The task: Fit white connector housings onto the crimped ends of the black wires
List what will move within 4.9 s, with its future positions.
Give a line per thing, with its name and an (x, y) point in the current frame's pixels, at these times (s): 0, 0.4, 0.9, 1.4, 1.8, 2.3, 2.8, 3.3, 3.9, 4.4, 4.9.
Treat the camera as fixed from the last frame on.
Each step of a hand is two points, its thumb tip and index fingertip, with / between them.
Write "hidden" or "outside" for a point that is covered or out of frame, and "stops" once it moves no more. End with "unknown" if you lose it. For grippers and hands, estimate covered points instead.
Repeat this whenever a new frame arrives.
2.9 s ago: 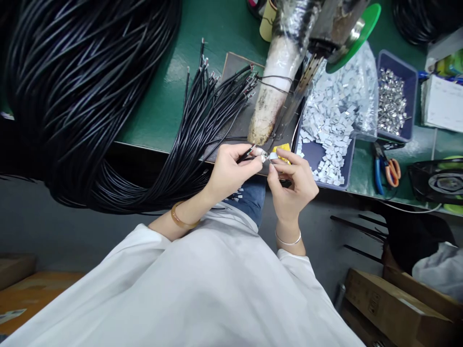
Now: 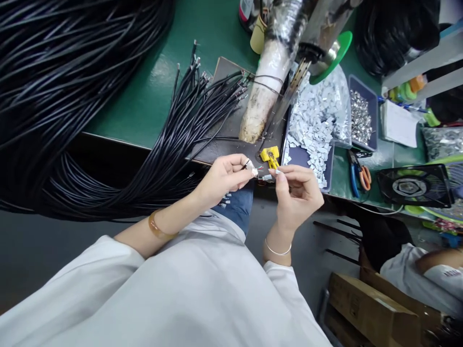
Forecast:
black wire: (244, 166) (249, 171) (240, 172) (237, 158) (236, 155) (237, 155) (239, 156) (239, 157) (251, 177) hidden hidden
black wire: hidden hidden hidden hidden hidden hidden hidden hidden hidden (241, 156) (252, 166)
white connector housing: (273, 172) (262, 171) (261, 174) (265, 162) (258, 158) (263, 155) (264, 154) (263, 156) (263, 178) stops
left hand: (263, 173)/(252, 176) (269, 177)/(255, 184) (264, 185)/(258, 186) (256, 166)/(254, 172) (256, 160)/(251, 167) (256, 156)/(254, 160) (254, 157)/(255, 162) (255, 161)/(255, 165) (246, 170)/(245, 186) (242, 162)/(243, 156) (264, 170)/(254, 171)
right hand: (280, 172)/(281, 177) (265, 175)/(263, 174) (270, 177)/(265, 177) (271, 174)/(271, 173) (262, 172)/(263, 175) (262, 166)/(261, 166) (262, 162)/(260, 163) (262, 162)/(261, 163) (354, 186)/(371, 181) (313, 160)/(311, 162) (291, 167)/(294, 174)

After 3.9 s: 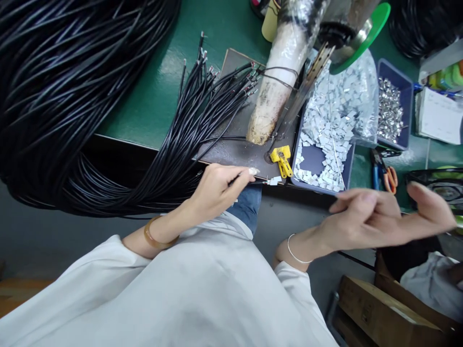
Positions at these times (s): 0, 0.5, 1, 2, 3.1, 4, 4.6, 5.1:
black wire: hidden (248, 160) (260, 169) (256, 174) (253, 169) (245, 162) (246, 156) (246, 161)
white connector housing: hidden hidden (298, 176) (269, 170) (280, 167) (267, 163) (274, 155) (272, 162)
left hand: (254, 173)/(253, 190) (248, 167)/(250, 159) (273, 175)/(263, 174) (275, 177)/(261, 189) (264, 172)/(261, 174) (268, 167)/(262, 169) (265, 157)/(265, 160) (263, 167)/(262, 171)
right hand: (381, 197)/(404, 193) (330, 160)/(327, 162) (304, 172)/(307, 180) (271, 176)/(271, 175) (282, 177)/(283, 174) (266, 177)/(267, 179) (271, 167)/(268, 165) (272, 171)/(273, 171)

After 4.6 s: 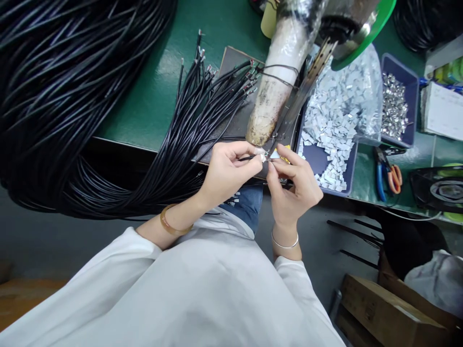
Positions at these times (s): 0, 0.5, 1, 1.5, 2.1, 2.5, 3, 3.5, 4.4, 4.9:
black wire: (246, 157) (246, 162) (247, 164) (248, 159) (247, 160) (246, 163) (245, 163) (244, 195) hidden hidden
black wire: hidden hidden hidden hidden hidden hidden hidden hidden (174, 151) (209, 152)
white connector housing: (274, 155) (273, 162) (272, 164) (274, 157) (273, 158) (272, 162) (271, 161) (262, 201) hidden hidden
left hand: (265, 158)/(265, 161) (264, 168)/(262, 172) (266, 165)/(264, 166) (267, 161)/(266, 163) (264, 163)/(264, 167) (263, 165)/(264, 170) (263, 164)/(265, 167) (252, 199)/(258, 203) (182, 158)/(185, 147) (218, 158)/(220, 150)
right hand: (271, 168)/(269, 166) (273, 172)/(273, 172) (312, 189)/(313, 184) (273, 170)/(273, 171) (271, 167)/(270, 169) (271, 169)/(271, 172) (267, 168)/(268, 173) (354, 191)/(369, 180) (312, 151)/(309, 154) (311, 157)/(316, 162)

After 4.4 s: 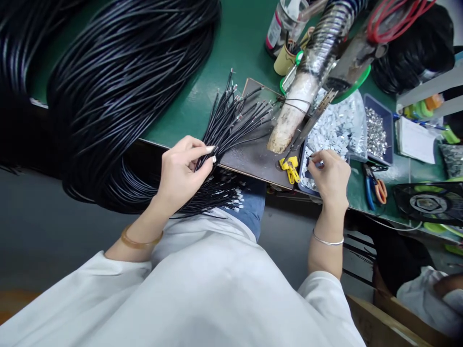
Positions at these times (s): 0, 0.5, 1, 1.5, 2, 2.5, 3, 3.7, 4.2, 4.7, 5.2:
black wire: (208, 154) (251, 154) (273, 174) (270, 181) (270, 176) (268, 173) (263, 170) (266, 166) stops
white connector housing: hidden (312, 167) (297, 172) (285, 172) (285, 171) (301, 170) (285, 173) (287, 164) (290, 161) (281, 164) (290, 161)
left hand: (213, 160)/(217, 152) (259, 158)/(258, 153) (284, 178)/(277, 179) (288, 184)/(282, 181) (293, 178)/(279, 182) (281, 178)/(280, 177) (278, 176)/(273, 178) (281, 167)/(277, 174) (278, 166)/(280, 170) (278, 167)/(279, 171) (278, 164)/(275, 172)
right hand: (314, 163)/(312, 165) (313, 168)/(317, 172) (299, 178)/(298, 180) (288, 177)/(285, 178) (287, 178)/(285, 175) (309, 176)/(303, 175) (288, 183)/(289, 183) (283, 176)/(284, 179) (284, 172)/(284, 173) (282, 174)/(284, 177) (290, 171)/(290, 172)

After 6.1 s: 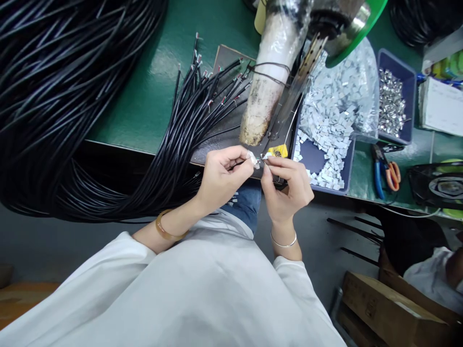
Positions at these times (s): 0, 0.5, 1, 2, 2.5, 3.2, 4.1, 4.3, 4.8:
white connector housing: (267, 156) (267, 155) (268, 156) (266, 158) (266, 165) (262, 168) (263, 165) stops
left hand: (255, 161)/(251, 170) (258, 161)/(257, 168) (256, 162)/(258, 166) (254, 161)/(257, 170) (254, 167)/(254, 177) (252, 171)/(256, 173) (253, 167)/(260, 166) stops
right hand: (267, 169)/(266, 171) (264, 168)/(263, 169) (263, 169)/(262, 168) (264, 167)/(264, 167) (291, 176)/(288, 173) (267, 172)/(269, 174) (264, 175)/(264, 178) (267, 167)/(264, 171) (264, 169)/(262, 174)

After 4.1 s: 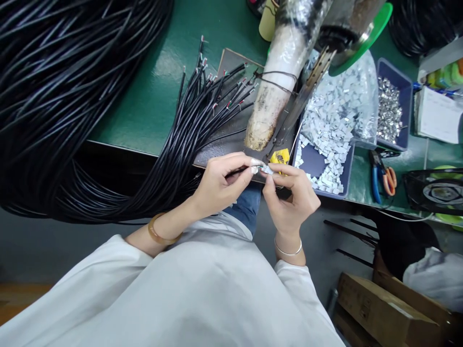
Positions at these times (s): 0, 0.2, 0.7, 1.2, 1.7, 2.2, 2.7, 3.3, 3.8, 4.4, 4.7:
black wire: (239, 171) (239, 170) (239, 171) (244, 209) hidden hidden hidden hidden hidden hidden hidden
black wire: hidden hidden hidden hidden (198, 149) (213, 162) (254, 179) (253, 182) (253, 183) (244, 170) (244, 165)
white connector housing: (267, 170) (269, 166) (269, 167) (265, 211) hidden hidden hidden hidden hidden hidden hidden
white connector housing: hidden hidden hidden hidden hidden hidden (302, 178) (270, 175) (281, 169) (271, 168) (268, 165)
left hand: (257, 172)/(264, 171) (258, 169)/(264, 168) (258, 170)/(264, 168) (243, 207)/(254, 209) (192, 156)/(197, 153) (215, 169)/(217, 159) (268, 184)/(267, 177) (276, 192)/(262, 194) (269, 192)/(268, 187) (266, 174)/(265, 176) (266, 168)/(262, 170)
right hand: (267, 179)/(268, 183) (271, 172)/(268, 175) (268, 174)/(267, 179) (347, 206)/(369, 199) (302, 165)/(304, 169) (312, 161)/(310, 163) (308, 176)/(308, 184) (271, 182)/(269, 182) (286, 175)/(282, 175) (280, 182)/(279, 182) (269, 181)/(268, 187)

